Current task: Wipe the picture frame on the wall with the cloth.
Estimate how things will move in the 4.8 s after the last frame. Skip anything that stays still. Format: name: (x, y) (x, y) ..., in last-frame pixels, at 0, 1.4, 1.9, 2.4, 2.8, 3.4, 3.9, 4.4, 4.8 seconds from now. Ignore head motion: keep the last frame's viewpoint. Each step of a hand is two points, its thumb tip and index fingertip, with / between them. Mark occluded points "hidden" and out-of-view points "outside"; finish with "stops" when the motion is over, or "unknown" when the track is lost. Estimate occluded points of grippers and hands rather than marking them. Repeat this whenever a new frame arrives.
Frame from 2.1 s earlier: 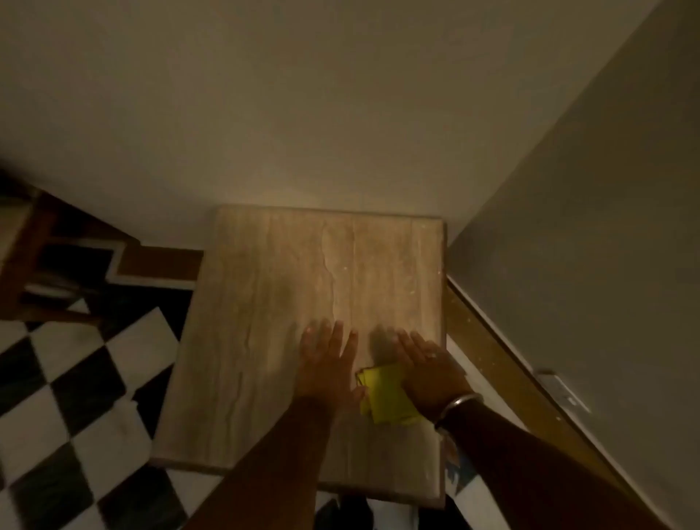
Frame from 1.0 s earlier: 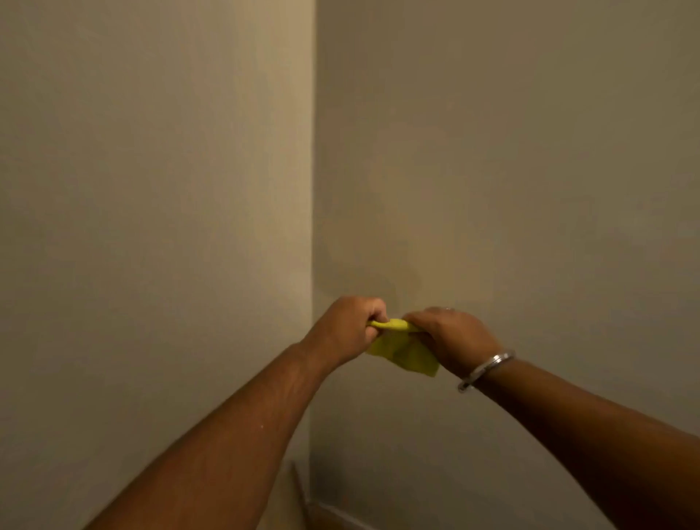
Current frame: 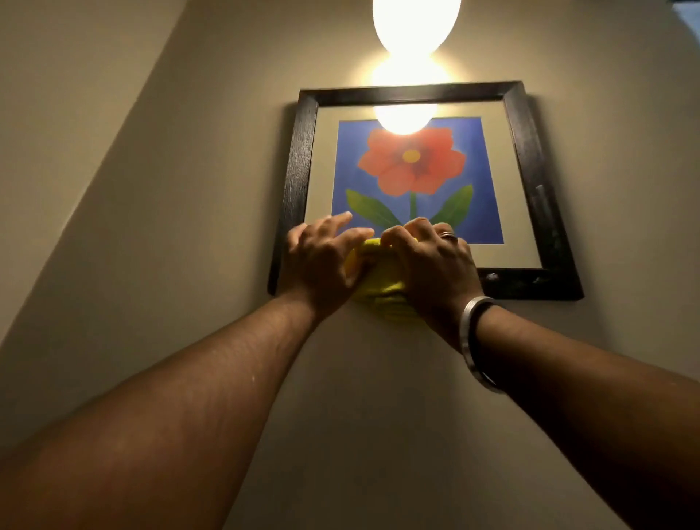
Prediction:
yellow cloth: (385, 275) (439, 271) (495, 249) (507, 220) (529, 275) (525, 251) (503, 167) (418, 284) (510, 260)
left hand: (369, 256)/(364, 230) (348, 266)/(343, 218) (350, 267)/(346, 220) (349, 267)/(345, 217) (353, 267)/(349, 218) (353, 266)/(349, 215) (353, 268)/(347, 219) stops
right hand: (393, 265)/(389, 242) (428, 294)/(428, 247) (483, 263)/(495, 221) (507, 215)/(518, 178) (527, 277)/(530, 225) (528, 261)/(529, 218) (511, 180)/(521, 147) (416, 305)/(412, 253) (495, 279)/(511, 236)

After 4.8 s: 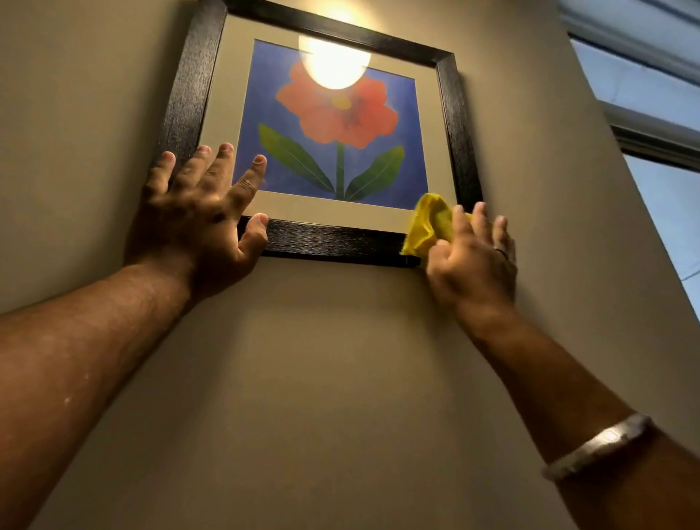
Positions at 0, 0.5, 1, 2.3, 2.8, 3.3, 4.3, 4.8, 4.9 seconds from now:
yellow cloth: (435, 227) (457, 234) (424, 257) (413, 211) (445, 192) (451, 203) (362, 241) (428, 243) (418, 241)
left hand: (259, 217)/(256, 156) (258, 220)/(258, 157) (257, 220)/(257, 152) (257, 223)/(256, 156) (258, 224)/(256, 158) (258, 223)/(256, 157) (259, 223)/(260, 162) (215, 220)/(220, 154) (183, 215)/(185, 151)
right hand: (422, 244)/(439, 203) (468, 245)/(482, 206) (430, 263)/(422, 213) (417, 222)/(413, 177) (446, 184)/(457, 150) (456, 209)/(462, 161) (357, 259)/(356, 211) (417, 266)/(425, 218) (413, 262)/(422, 217)

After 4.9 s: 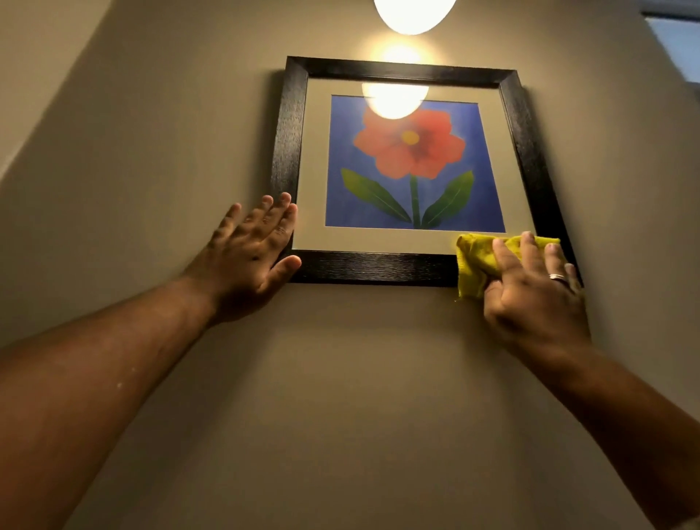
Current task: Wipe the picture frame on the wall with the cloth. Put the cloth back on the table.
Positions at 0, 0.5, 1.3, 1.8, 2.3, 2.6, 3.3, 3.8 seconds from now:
yellow cloth: (498, 262) (444, 271) (429, 263) (502, 147) (562, 287) (574, 320) outside hidden
left hand: (296, 257)/(291, 203) (288, 262)/(290, 209) (297, 261)/(289, 205) (325, 255)/(302, 204) (334, 254)/(311, 207) (349, 270)/(330, 211) outside unknown
right hand: (496, 284)/(500, 239) (444, 296)/(450, 249) (412, 280)/(409, 233) (507, 154)/(511, 123) (555, 339)/(550, 256) (594, 344)/(577, 315) outside unknown

